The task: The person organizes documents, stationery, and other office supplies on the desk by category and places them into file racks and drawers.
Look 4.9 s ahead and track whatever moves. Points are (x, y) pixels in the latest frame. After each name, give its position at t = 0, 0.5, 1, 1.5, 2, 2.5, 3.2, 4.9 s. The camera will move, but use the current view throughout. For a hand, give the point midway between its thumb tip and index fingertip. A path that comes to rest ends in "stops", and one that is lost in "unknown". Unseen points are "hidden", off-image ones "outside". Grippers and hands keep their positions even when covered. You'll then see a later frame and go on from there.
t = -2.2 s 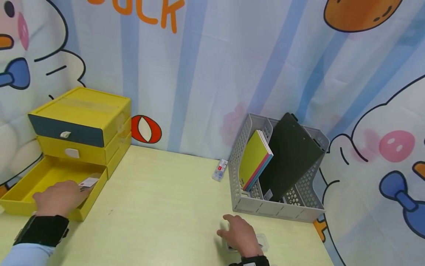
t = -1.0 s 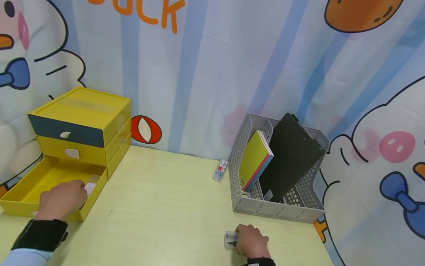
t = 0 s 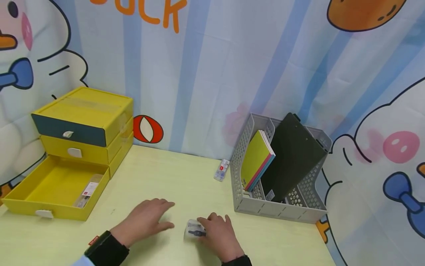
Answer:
clear plastic compass case with white label: (202, 231) (191, 231) (187, 220) (147, 189) (95, 177) (73, 180) (75, 185) (73, 190)
left hand: (175, 209) (186, 224) (178, 214) (143, 190) (93, 186) (67, 192) (73, 196) (126, 180)
right hand: (200, 223) (191, 224) (204, 216) (219, 218) stops

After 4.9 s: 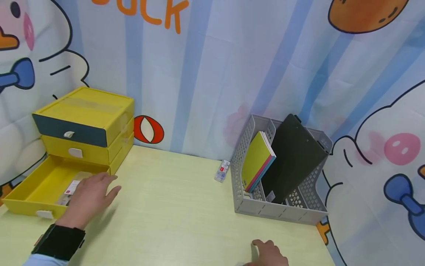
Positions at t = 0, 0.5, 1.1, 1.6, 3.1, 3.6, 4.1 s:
clear plastic case with pale contents: hidden (237, 249) (213, 232) (190, 229) (96, 177) hidden hidden
left hand: (127, 180) (134, 182) (153, 191) (183, 217) (93, 185) unknown
right hand: (244, 247) (233, 243) (214, 223) (195, 223) (215, 223) stops

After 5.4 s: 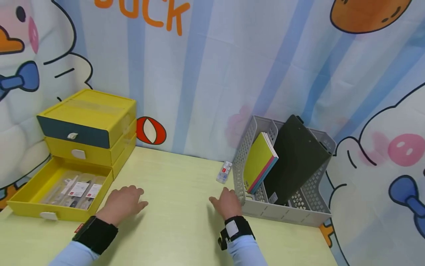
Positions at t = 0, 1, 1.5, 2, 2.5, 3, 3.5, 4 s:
small slim stationery pack with red logo: (224, 172) (226, 171) (216, 179) (208, 194) (189, 200) (175, 201) (171, 193) (143, 175)
left hand: (149, 195) (153, 208) (159, 207) (163, 208) (170, 201) (177, 198) (175, 191) (143, 180)
right hand: (217, 190) (220, 178) (214, 188) (209, 202) (195, 209) (183, 210) (178, 204) (198, 212)

